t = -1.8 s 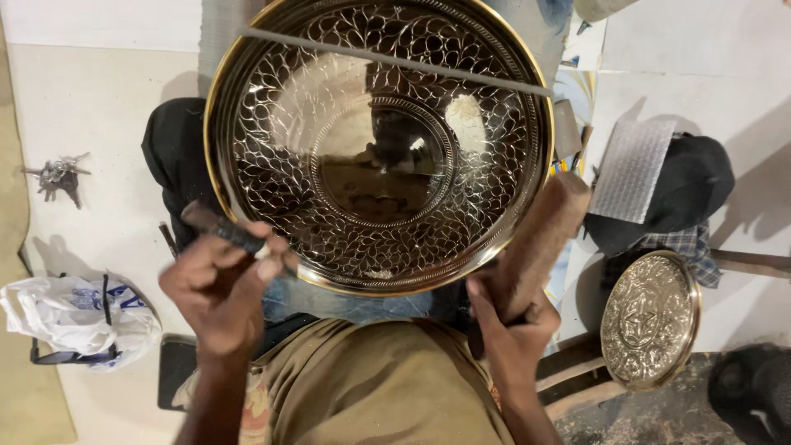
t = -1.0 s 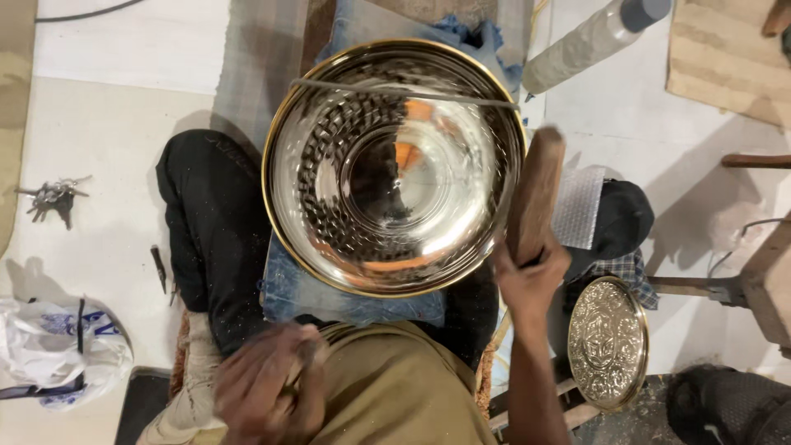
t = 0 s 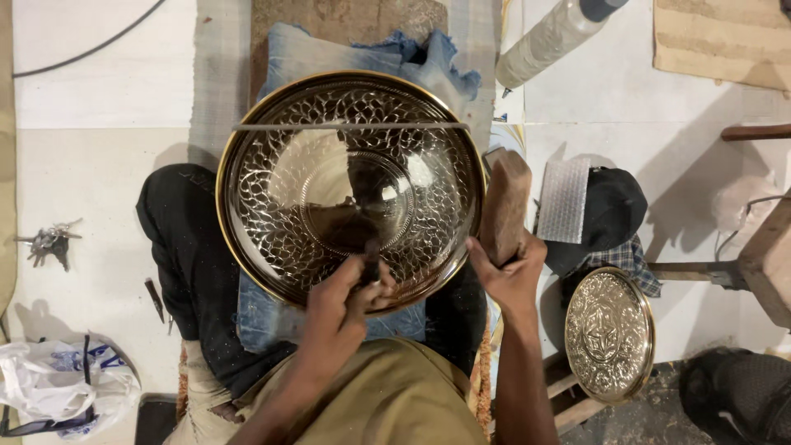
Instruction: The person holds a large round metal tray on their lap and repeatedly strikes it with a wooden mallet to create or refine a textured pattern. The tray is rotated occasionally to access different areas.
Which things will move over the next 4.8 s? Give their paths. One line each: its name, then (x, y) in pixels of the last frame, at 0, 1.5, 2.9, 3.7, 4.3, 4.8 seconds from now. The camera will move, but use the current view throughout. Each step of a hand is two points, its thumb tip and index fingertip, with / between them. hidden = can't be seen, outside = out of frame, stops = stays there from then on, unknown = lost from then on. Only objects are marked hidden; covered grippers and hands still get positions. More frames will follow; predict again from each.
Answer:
wooden mallet stick: (503, 216) (480, 233) (465, 264) (462, 290) (462, 293) (448, 271)
small dark metal chisel: (370, 266) (399, 273) (392, 275) (385, 279) stops
left hand: (374, 286)/(388, 276) (380, 284)/(398, 260) (372, 293)/(391, 260) (366, 298)/(389, 266) (368, 291)/(383, 266) (359, 295)/(379, 268)
right hand: (470, 243)/(481, 246) (498, 297)/(510, 299) (484, 310)/(497, 309) (471, 320)/(484, 315) (474, 320)/(495, 317) (469, 320)/(486, 320)

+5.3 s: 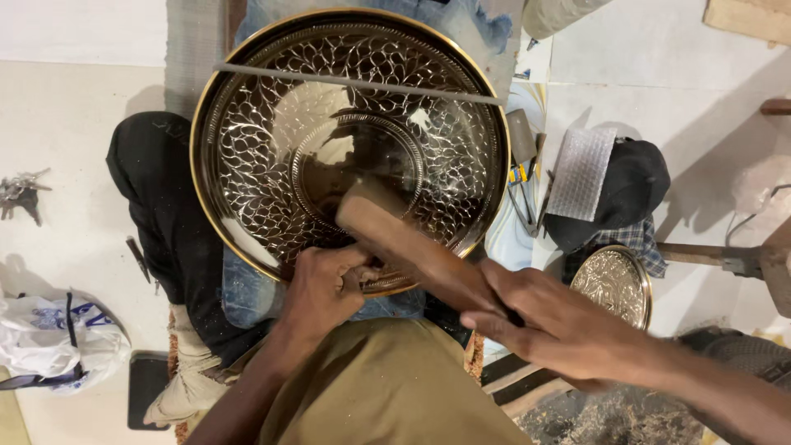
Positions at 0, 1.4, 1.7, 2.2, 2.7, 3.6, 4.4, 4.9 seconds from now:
wooden mallet stick: (447, 274) (468, 299) (467, 281) (465, 307) (478, 294) (468, 319) (453, 328) (469, 318)
left hand: (353, 273)/(376, 252) (342, 277)/(370, 249) (343, 276)/(371, 242) (339, 282)/(366, 245) (332, 287)/(364, 252) (327, 276)/(362, 252) (317, 276)/(357, 254) (312, 282)/(355, 254)
right hand: (474, 313)/(486, 298) (488, 333)/(493, 331) (485, 335)/(481, 317) (485, 338)/(487, 304) (477, 340)/(481, 331) (477, 365)/(479, 349) (477, 363)/(475, 320) (491, 399)/(478, 357)

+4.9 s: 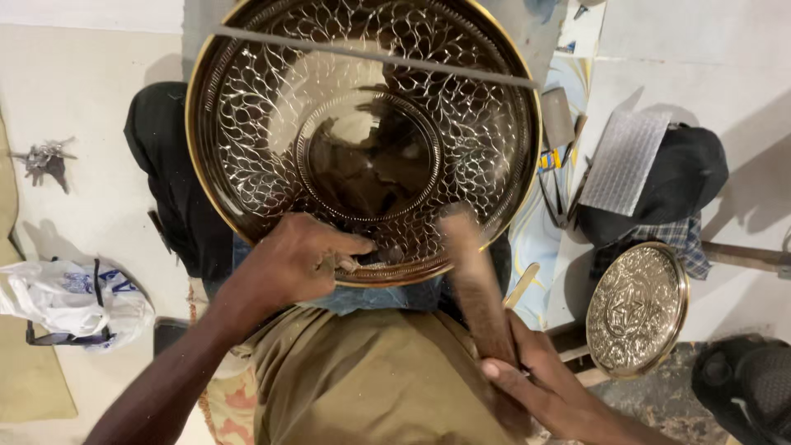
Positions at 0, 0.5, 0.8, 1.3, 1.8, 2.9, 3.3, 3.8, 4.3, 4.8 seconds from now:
large round engraved metal tray: (363, 127) (363, 127) (363, 127) (363, 127) (363, 127) (363, 127) (363, 127) (369, 132) (348, 130) (350, 124)
wooden mallet stick: (484, 319) (469, 325) (462, 330) (485, 321) (464, 323) (484, 326) (535, 275) (509, 251) (542, 152) (519, 246)
small dark metal chisel: (377, 256) (372, 256) (368, 256) (364, 255) (362, 254) (356, 251) (252, 225) (262, 220) (373, 228) (416, 241)
left hand: (322, 269)/(368, 243) (320, 260)/(364, 246) (321, 261)/(362, 247) (312, 275)/(355, 249) (315, 270)/(354, 246) (299, 261)/(346, 242) (283, 246)/(273, 220) (289, 243)/(280, 208) (364, 252)/(385, 217) (391, 246)/(417, 227)
right hand: (503, 405)/(492, 364) (494, 429)/(474, 366) (501, 431)/(479, 362) (495, 393)/(484, 330) (483, 371)/(484, 336) (476, 365)/(472, 331) (468, 317)/(485, 297) (437, 269)/(479, 248) (504, 201)/(525, 177) (502, 287)/(536, 243)

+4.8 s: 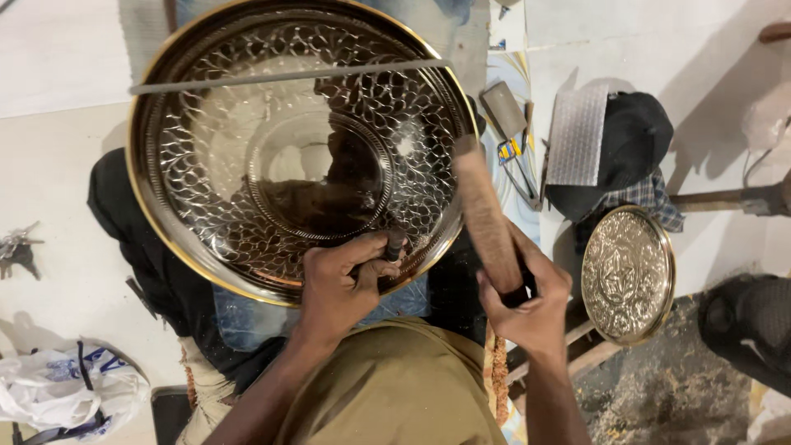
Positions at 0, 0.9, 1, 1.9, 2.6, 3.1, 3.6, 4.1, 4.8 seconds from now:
wooden mallet stick: (492, 230) (478, 202) (478, 238) (503, 187) (487, 236) (483, 239) (484, 242) (468, 239) (460, 250)
small dark metal chisel: (393, 247) (389, 246) (387, 254) (387, 247) (383, 256) (383, 259) (375, 260) (372, 262) (366, 267)
left hand: (370, 257)/(391, 233) (366, 265)/(391, 236) (366, 266)/(389, 238) (367, 264)/(388, 240) (360, 269)/(378, 244) (357, 270)/(379, 248) (354, 273)/(372, 246) (352, 274)/(369, 249) (351, 278)/(365, 265)
right hand: (486, 274)/(507, 223) (530, 259)/(500, 186) (537, 283)/(475, 227) (537, 250)/(524, 175) (539, 272)/(480, 223) (535, 272)/(481, 224) (524, 268)/(486, 230) (510, 269)/(471, 227) (496, 281)/(446, 225)

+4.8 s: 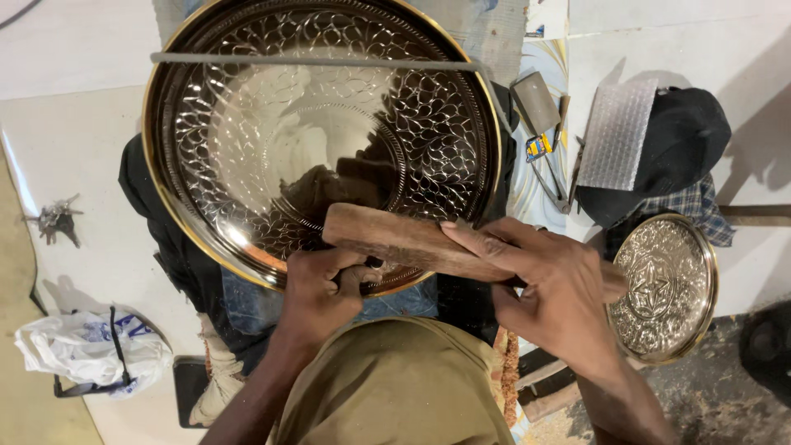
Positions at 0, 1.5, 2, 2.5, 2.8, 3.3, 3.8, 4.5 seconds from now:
wooden mallet stick: (467, 253) (471, 237) (460, 248) (457, 267) (460, 268) (478, 264) (462, 280) (456, 278)
small dark metal chisel: (373, 262) (374, 257) (373, 257) (363, 264) (363, 263) (367, 260) (358, 266) (356, 264)
left hand: (357, 272)/(372, 260) (344, 266)/(367, 249) (338, 263)/(360, 256) (334, 267)/(359, 250) (333, 270)/(357, 251) (327, 274)/(354, 254) (325, 275)/(352, 254) (324, 266)/(351, 257)
right hand: (504, 289)/(453, 227) (499, 286)/(496, 212) (501, 294)/(489, 228) (492, 309)/(464, 248) (496, 312)/(481, 258) (490, 307)/(496, 242) (491, 318)/(465, 259) (495, 319)/(473, 261)

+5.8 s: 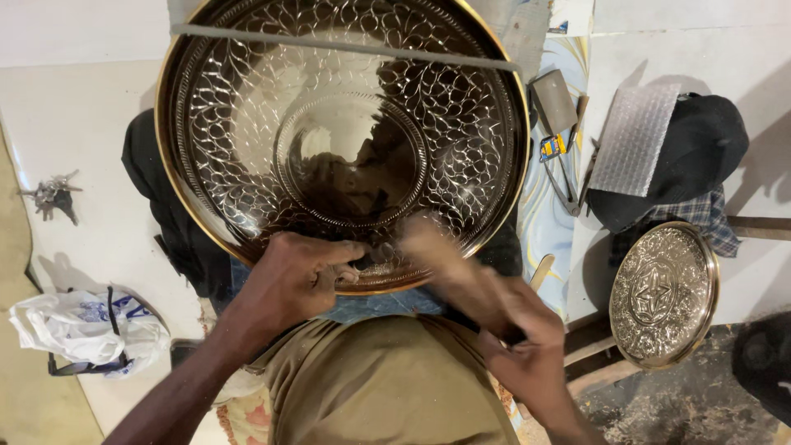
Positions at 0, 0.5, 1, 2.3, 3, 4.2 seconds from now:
wooden mallet stick: (470, 284) (485, 289) (466, 288) (496, 277) (459, 283) (475, 273)
small dark metal chisel: (368, 258) (368, 258) (366, 257) (355, 258) (351, 252) (339, 255)
left hand: (324, 266)/(359, 252) (321, 272)/(357, 248) (323, 271)/(359, 246) (315, 275)/(347, 241) (316, 275)/(339, 238) (303, 268)/(335, 236)
right hand: (490, 337)/(486, 276) (491, 324)/(511, 280) (486, 338)/(484, 278) (486, 321)/(493, 280) (470, 333)/(474, 274) (468, 325)/(489, 271)

